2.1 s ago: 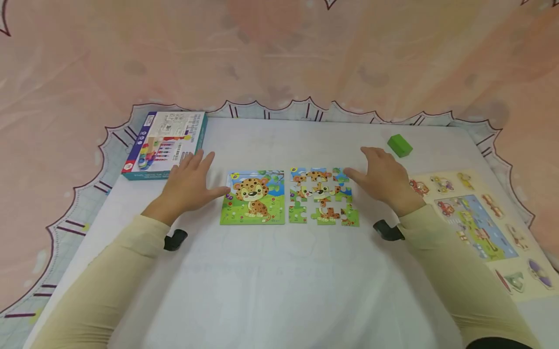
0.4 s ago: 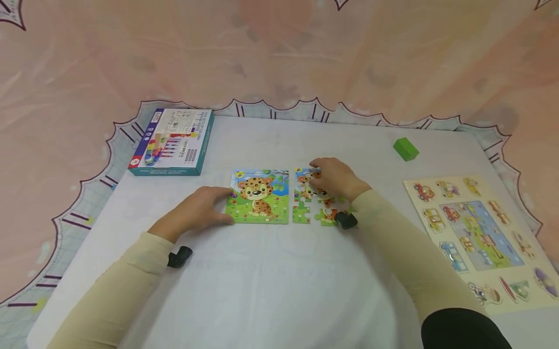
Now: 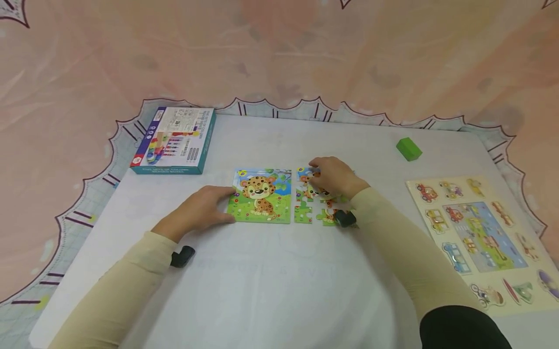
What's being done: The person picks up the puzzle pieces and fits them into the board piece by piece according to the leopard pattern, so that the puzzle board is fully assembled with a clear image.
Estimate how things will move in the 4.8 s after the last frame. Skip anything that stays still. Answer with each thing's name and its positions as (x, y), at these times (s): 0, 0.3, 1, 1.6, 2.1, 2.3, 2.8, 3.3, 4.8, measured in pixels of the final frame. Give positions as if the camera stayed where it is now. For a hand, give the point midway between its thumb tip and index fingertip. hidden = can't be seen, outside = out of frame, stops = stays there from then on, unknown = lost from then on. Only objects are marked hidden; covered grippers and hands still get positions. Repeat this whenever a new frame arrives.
jigsaw corner piece with yellow logo and leopard ear: (305, 175) (305, 175) (304, 173) (297, 172) (279, 174) (272, 175) (257, 176) (251, 175) (248, 173)
right hand: (303, 172) (303, 172) (301, 172) (295, 169) (277, 172) (272, 173) (260, 175) (254, 175) (250, 174)

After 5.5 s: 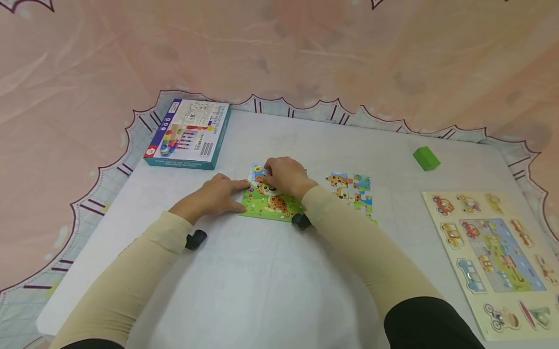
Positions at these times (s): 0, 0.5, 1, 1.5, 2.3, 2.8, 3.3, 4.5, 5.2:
jigsaw edge piece with leopard forehead: (339, 179) (339, 179) (339, 179) (339, 179) (337, 179) (337, 180) (334, 177) (304, 177) (288, 177)
right hand: (258, 173) (268, 166) (296, 165) (317, 171) (334, 177) (335, 178) (332, 177) (302, 179) (286, 177)

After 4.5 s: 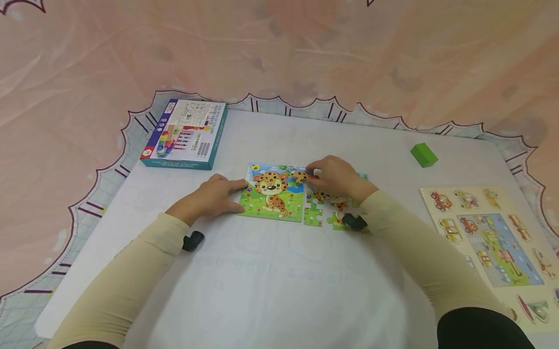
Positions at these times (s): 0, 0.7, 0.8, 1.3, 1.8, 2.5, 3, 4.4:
jigsaw edge piece with leopard forehead: (302, 175) (287, 176) (285, 176) (277, 174) stops
right hand: (300, 178) (285, 176) (282, 175) (275, 173) (273, 173) (271, 174) (270, 175) (294, 164)

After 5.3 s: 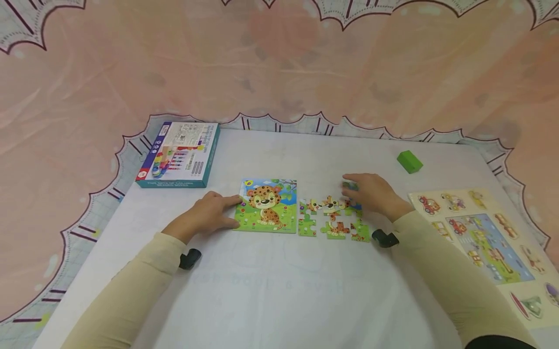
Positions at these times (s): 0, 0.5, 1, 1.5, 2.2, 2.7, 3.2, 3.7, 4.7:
jigsaw corner piece with blue sky and leaves: (349, 187) (349, 187) (351, 188) (350, 189) (348, 186) (345, 184) (333, 186) (317, 187) (292, 188)
right hand: (337, 185) (350, 190) (351, 189) (349, 188) (347, 187) (345, 186) (332, 186) (315, 187) (289, 191)

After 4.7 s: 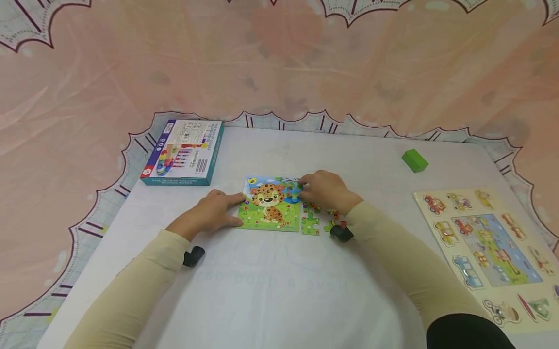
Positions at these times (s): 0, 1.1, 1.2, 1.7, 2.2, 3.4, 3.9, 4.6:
right hand: (293, 190) (285, 187) (285, 187) (284, 187) (283, 189) (299, 188) (311, 200) (310, 204)

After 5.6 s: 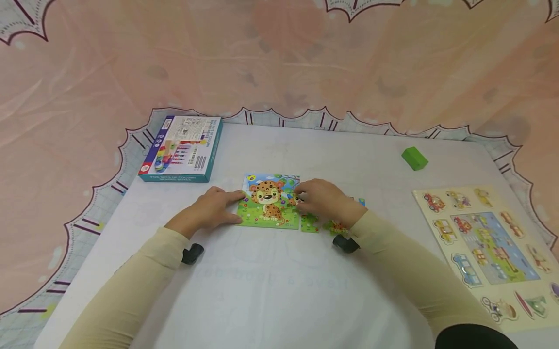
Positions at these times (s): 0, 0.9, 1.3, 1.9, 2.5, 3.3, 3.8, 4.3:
jigsaw edge piece with grass and leopard cheek: (294, 199) (261, 197) (256, 196) (252, 197) stops
right hand: (289, 200) (261, 198) (256, 197) (253, 198) stops

